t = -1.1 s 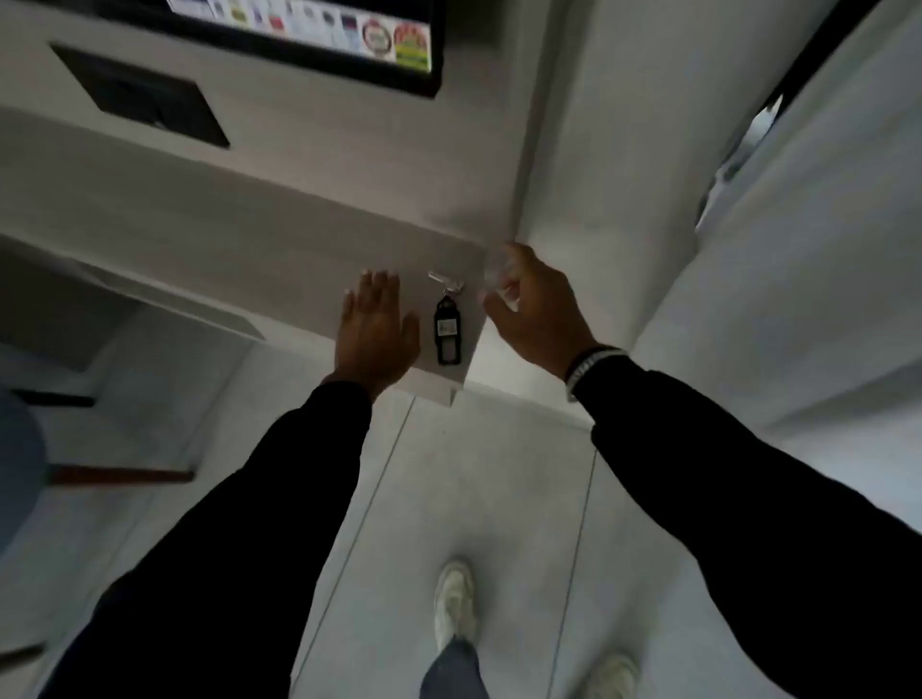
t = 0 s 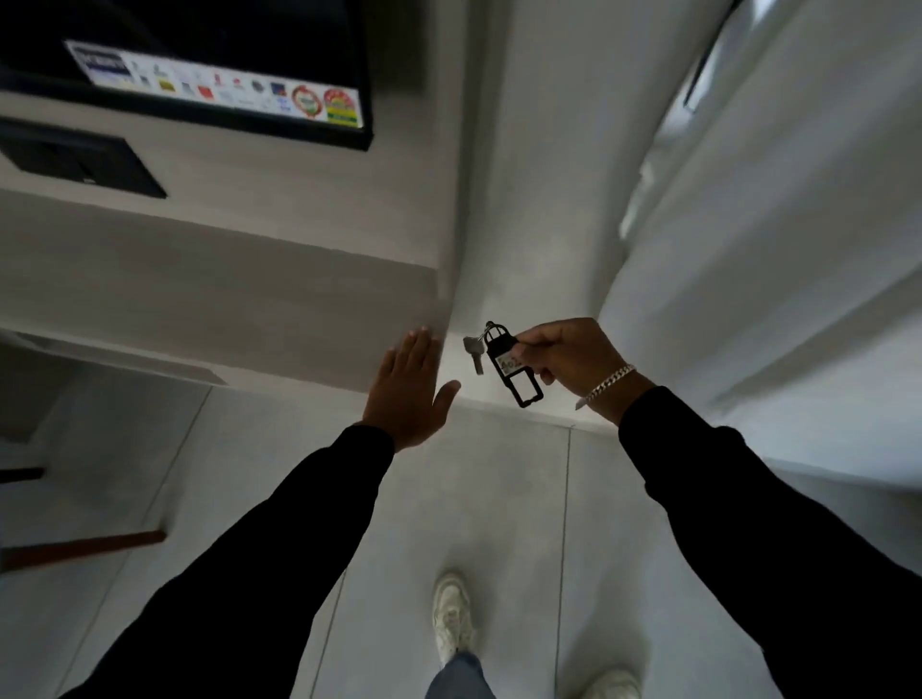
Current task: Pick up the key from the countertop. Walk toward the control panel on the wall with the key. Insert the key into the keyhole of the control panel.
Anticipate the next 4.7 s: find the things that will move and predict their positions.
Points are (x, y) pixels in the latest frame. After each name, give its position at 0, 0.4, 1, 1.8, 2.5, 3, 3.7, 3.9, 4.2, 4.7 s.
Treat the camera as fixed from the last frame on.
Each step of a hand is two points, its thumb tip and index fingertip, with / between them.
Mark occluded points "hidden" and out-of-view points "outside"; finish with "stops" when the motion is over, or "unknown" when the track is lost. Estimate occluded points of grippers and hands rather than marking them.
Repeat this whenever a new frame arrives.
key with black key tag: (506, 360) (873, 416) outside outside hidden outside hidden hidden hidden hidden
left hand: (452, 380)/(431, 336) (731, 348)/(721, 274) outside outside outside outside outside outside outside outside
right hand: (519, 354)/(511, 349) (840, 392)/(849, 387) outside outside outside outside unknown

